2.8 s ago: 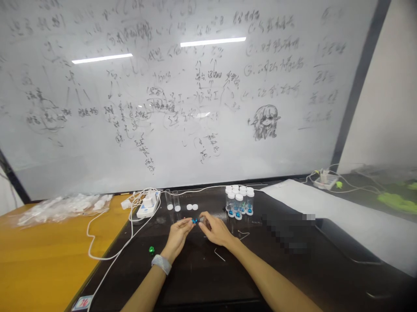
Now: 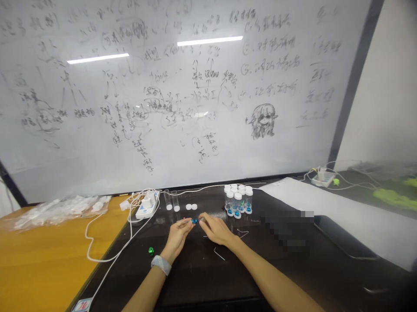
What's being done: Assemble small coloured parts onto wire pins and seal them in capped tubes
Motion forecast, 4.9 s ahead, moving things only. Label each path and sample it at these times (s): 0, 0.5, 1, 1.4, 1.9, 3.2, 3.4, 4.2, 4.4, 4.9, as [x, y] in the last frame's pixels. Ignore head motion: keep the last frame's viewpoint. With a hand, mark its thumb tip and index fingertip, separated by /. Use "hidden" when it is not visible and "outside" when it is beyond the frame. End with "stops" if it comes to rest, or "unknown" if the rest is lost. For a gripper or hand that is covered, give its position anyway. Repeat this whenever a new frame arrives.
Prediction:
blue part on wire pin: [194, 221] [195, 221] [195, 222] [195, 222] [195, 223] [195, 223] [194, 223] [201, 224] [199, 222] [208, 207]
small silver hex key: [200, 221] hidden hidden hidden hidden hidden hidden [209, 236] stops
clear tube with white base: [176, 202] [176, 202] [176, 202] [176, 202] [176, 202] [176, 202] [176, 202] [176, 202] [176, 202] [191, 201]
left hand: [192, 222]/[191, 219] [192, 222]/[191, 219] [192, 223]/[191, 219] [192, 223]/[191, 219] [192, 222]/[191, 219] [195, 224]/[195, 220] [195, 225]/[195, 221] [188, 209]/[183, 209] [182, 203]/[170, 202] [192, 205]/[189, 202]
right hand: [202, 223]/[199, 222] [201, 223]/[198, 221] [200, 224]/[200, 227] [201, 223]/[199, 225] [201, 222]/[200, 225] [199, 225]/[200, 227] [199, 225]/[200, 229] [206, 208]/[205, 211] [207, 208]/[205, 209] [219, 198]/[218, 196]

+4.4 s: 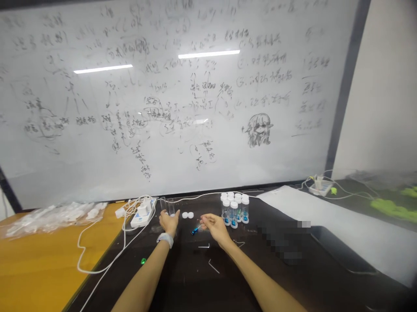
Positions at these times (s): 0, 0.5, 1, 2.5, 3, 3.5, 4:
blue part on wire pin: [195, 231] [204, 216] [208, 215] [182, 227] [184, 227] [189, 230] hidden
small silver hex key: [205, 247] [205, 247] [205, 247] [205, 247] [201, 224] [203, 220] hidden
clear tube with white base: [172, 209] [187, 209] [198, 220] [188, 219] [190, 220] [196, 224] [190, 226]
left hand: [178, 210]/[167, 209] [188, 213]/[185, 210] [196, 225]/[196, 217] [189, 223]/[187, 217] [191, 225]/[189, 219] [198, 231]/[196, 223] [198, 230]/[193, 224]
right hand: [203, 217]/[201, 218] [215, 206]/[214, 204] [220, 205]/[219, 204] [206, 239]/[206, 236] [209, 225]/[206, 228] [208, 218]/[205, 216] [202, 219]/[203, 215]

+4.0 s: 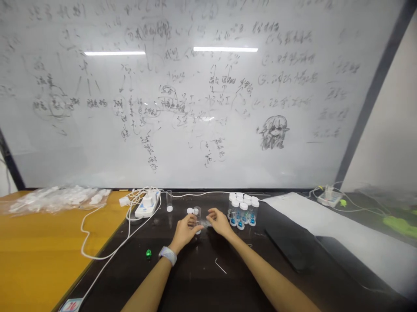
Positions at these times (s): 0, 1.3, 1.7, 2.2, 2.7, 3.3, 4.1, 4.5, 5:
small green part: [149, 253] [149, 253] [149, 253] [149, 253] [149, 253] [149, 253] [149, 253] [163, 246] hidden
clear tube with white base: [197, 222] [202, 225] [201, 225] [202, 225] [203, 227] [252, 220] stops
white tube cap: [196, 211] [202, 210] [201, 211] [201, 212] [204, 214] [254, 208] stops
thin wire pin: [245, 248] [245, 248] [245, 248] [245, 248] [245, 248] [245, 248] [245, 248] [242, 248] [234, 238]
left hand: [203, 226]/[199, 220] [205, 230]/[205, 221] [205, 231]/[206, 222] [205, 231]/[206, 222] [206, 231]/[207, 222] [208, 235]/[207, 228] [156, 255]/[158, 237] [168, 247]/[166, 243] [199, 229]/[198, 225]
right hand: [208, 216]/[208, 212] [203, 213]/[197, 207] [203, 213]/[197, 209] [204, 214]/[198, 210] [204, 226]/[203, 208] [250, 218]/[257, 206] [238, 234]/[235, 235] [244, 244]/[244, 241] [236, 233]/[237, 238]

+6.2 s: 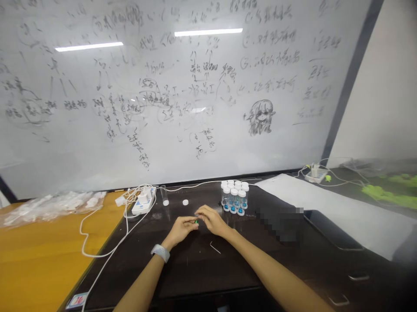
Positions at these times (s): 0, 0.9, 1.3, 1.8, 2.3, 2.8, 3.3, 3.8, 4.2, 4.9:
thin wire pin: [196, 216] [192, 210] [190, 208] [192, 211] [196, 214] stops
right hand: [202, 216]/[195, 216] [200, 223]/[198, 216] [202, 254]/[200, 256] [199, 218]/[198, 221] [199, 219]/[198, 222] [199, 219]/[198, 223] [200, 220]/[198, 224] [199, 219]/[199, 224] [200, 220]/[199, 225] [201, 219]/[200, 221]

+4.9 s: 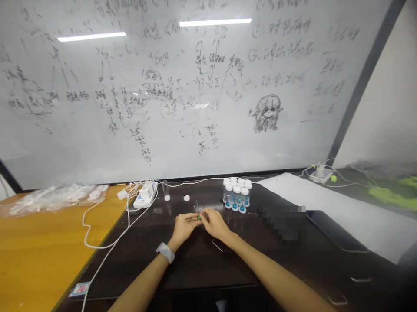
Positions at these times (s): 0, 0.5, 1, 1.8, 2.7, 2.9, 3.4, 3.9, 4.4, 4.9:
small silver hex key: [217, 246] [217, 246] [213, 246] [201, 213] hidden hidden hidden hidden hidden hidden
right hand: [202, 215]/[201, 217] [211, 234]/[206, 233] [221, 241]/[216, 245] [203, 214]/[202, 216] stops

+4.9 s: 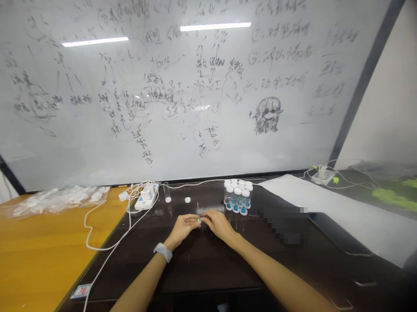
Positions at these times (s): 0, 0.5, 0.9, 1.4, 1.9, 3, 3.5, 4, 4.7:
small green part: [199, 219] [198, 218] [193, 217] [193, 217] [193, 211] [194, 212] stops
thin wire pin: [198, 209] [196, 209] [189, 208] [184, 208] stops
left hand: [201, 222]/[200, 218] [200, 222]/[198, 217] [194, 213]/[194, 214] [193, 213]/[193, 213] [191, 213]/[189, 209] [192, 215]/[191, 211] [192, 215]/[190, 211] [192, 215]/[191, 212] [194, 216]/[194, 213]

